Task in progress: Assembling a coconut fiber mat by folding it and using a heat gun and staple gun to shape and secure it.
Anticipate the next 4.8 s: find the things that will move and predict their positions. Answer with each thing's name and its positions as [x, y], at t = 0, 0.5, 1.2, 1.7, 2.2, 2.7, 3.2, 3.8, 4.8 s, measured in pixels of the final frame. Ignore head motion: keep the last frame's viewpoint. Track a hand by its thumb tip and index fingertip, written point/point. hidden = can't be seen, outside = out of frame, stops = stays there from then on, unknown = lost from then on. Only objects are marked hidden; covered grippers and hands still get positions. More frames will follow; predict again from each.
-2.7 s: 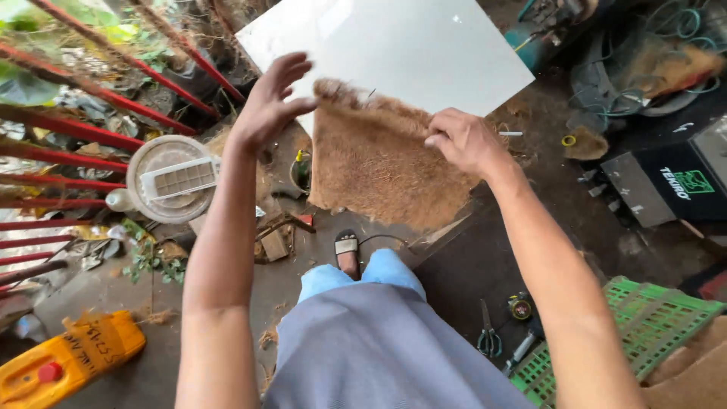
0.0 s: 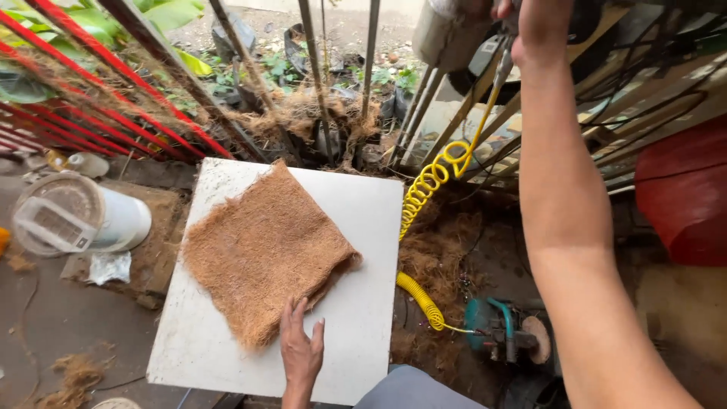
brown coconut fiber mat: [268, 252] [261, 255] [261, 255] [265, 257] [273, 250] [276, 248] [278, 247] [278, 249] [284, 247]
metal spray gun with canister: [460, 25] [493, 191] [398, 381] [342, 406] [333, 384] [355, 350] [382, 306] [383, 309] [404, 278]
left hand: [319, 322]/[304, 299] [449, 191]/[430, 144] [372, 292]/[371, 261] [255, 334]/[228, 335] [272, 307]/[251, 310] [277, 304]/[257, 306] [278, 306]/[258, 308] [278, 307]/[260, 309] [285, 313]/[267, 315]
right hand: outside [507, 208]/[501, 220] [411, 390]/[412, 381] outside/[352, 399] [322, 390]/[335, 376] [348, 354]/[360, 354] [379, 299]/[391, 312] [374, 306]/[389, 317] [397, 277]/[411, 289]

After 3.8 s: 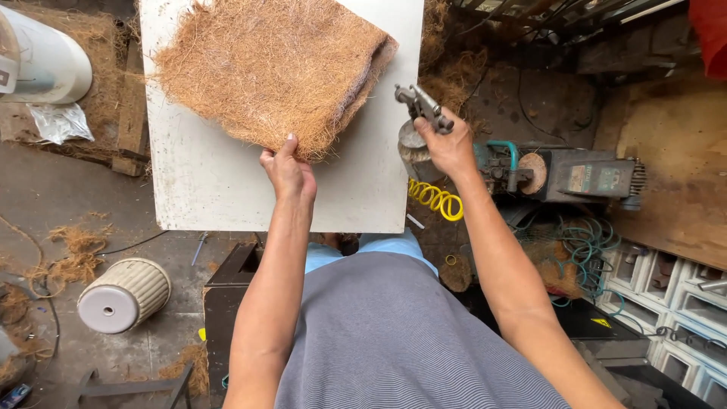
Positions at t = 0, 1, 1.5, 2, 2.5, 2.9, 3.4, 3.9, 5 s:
brown coconut fiber mat: [275, 70] [281, 69] [291, 59] [298, 50] [300, 42] [302, 43] [305, 46] [304, 51] [289, 63]
metal spray gun with canister: [420, 123] [441, 88] outside outside outside outside outside outside hidden
left hand: [290, 138]/[269, 144] [298, 146]/[276, 152] [313, 168]/[272, 162] [343, 147]/[322, 134] [364, 120]/[354, 108] [342, 134]/[332, 123] [360, 143]/[350, 133] [369, 131]/[361, 118] [338, 151]/[328, 135]
right hand: [411, 120]/[426, 132] [434, 87]/[448, 102] outside unknown

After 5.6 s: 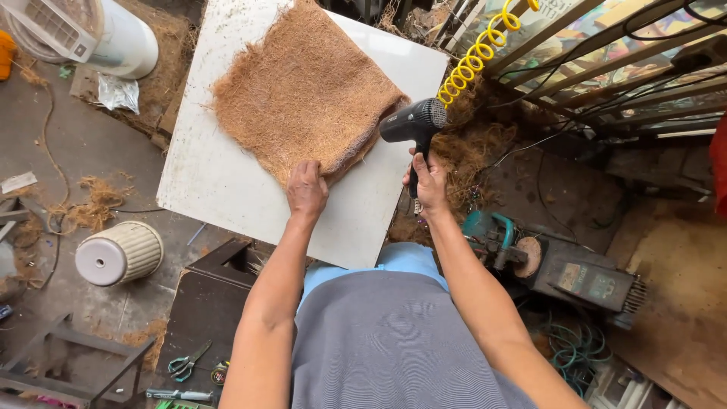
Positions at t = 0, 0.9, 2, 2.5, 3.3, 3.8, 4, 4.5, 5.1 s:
black hair dryer (heat gun): [417, 124] [413, 134] [383, 150] [363, 162] [423, 122] [365, 160] [384, 143] [421, 122] [373, 156]
left hand: [320, 180]/[319, 167] [337, 173]/[333, 159] [335, 173]/[332, 157] [313, 195]/[308, 169] [321, 195]/[311, 172] stops
right hand: [417, 152]/[411, 150] [413, 161]/[406, 160] [386, 176]/[381, 176] [366, 189]/[363, 189] [421, 148]/[413, 148] [369, 186]/[365, 187] [387, 168]/[382, 169] [420, 148]/[413, 148] [378, 182]/[373, 182]

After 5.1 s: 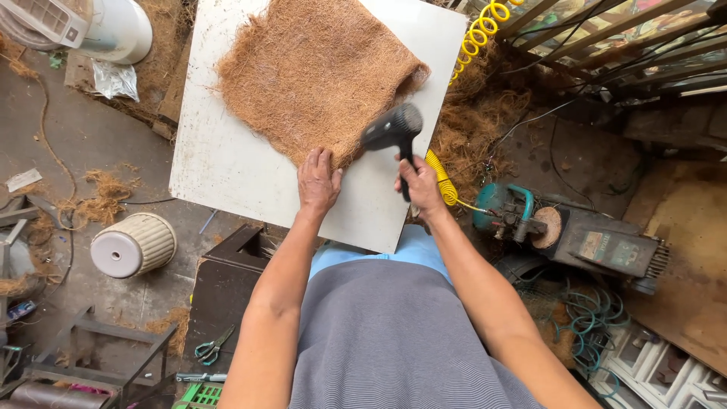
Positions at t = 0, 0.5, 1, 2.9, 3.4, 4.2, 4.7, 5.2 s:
brown coconut fiber mat: [318, 80] [317, 78] [320, 76] [324, 55] [318, 85] [317, 149] [329, 153] [338, 157]
black hair dryer (heat gun): [395, 131] [438, 93] [416, 117] hidden hidden hidden hidden hidden
left hand: [340, 173]/[331, 153] [339, 172]/[330, 153] [340, 172]/[330, 154] [358, 143]/[341, 118] [280, 136]/[246, 141] [365, 229]/[376, 239] [260, 137]/[243, 122] [272, 202]/[270, 206]
right hand: [402, 158]/[396, 158] [439, 123]/[430, 123] [410, 152]/[412, 142] unknown

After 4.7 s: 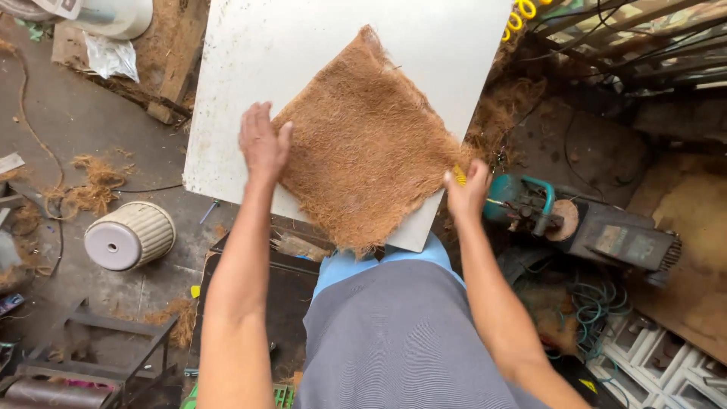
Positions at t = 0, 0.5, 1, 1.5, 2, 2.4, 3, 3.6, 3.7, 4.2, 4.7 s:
left hand: [295, 124]/[275, 106] [301, 193]/[297, 198] [330, 119]/[323, 89] [329, 101]/[331, 94] [334, 95]/[333, 101] [329, 89]/[330, 99] [301, 98]/[309, 92] [329, 90]/[329, 95] [340, 91]/[340, 89] [351, 95]/[348, 99] [353, 96]/[347, 100]
right hand: [449, 171]/[472, 160] [442, 111]/[454, 92] [382, 103]/[375, 77] [372, 105]/[369, 93] [367, 95]/[364, 83] [354, 99]/[356, 95] [351, 93]/[349, 90] [356, 100]/[356, 103] [357, 100]/[358, 103] [392, 95]/[393, 91] [397, 85]/[398, 88]

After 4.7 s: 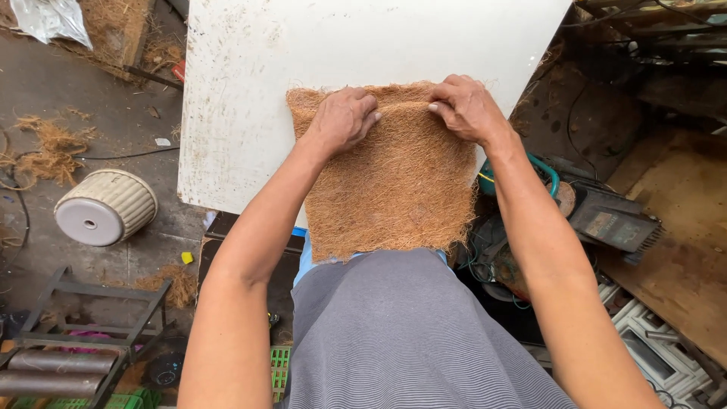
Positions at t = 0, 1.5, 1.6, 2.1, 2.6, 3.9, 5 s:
left hand: [377, 114]/[369, 115] [314, 114]/[310, 113] [315, 112]/[308, 114] [341, 116]/[334, 111] [355, 112]/[348, 121] [386, 117]/[388, 110] [425, 120]/[436, 108]
right hand: [429, 103]/[429, 104] [396, 114]/[397, 117] [396, 114]/[398, 118] [394, 110]/[397, 117] [395, 116]/[399, 122] [434, 108]/[445, 109] [467, 100]/[459, 97]

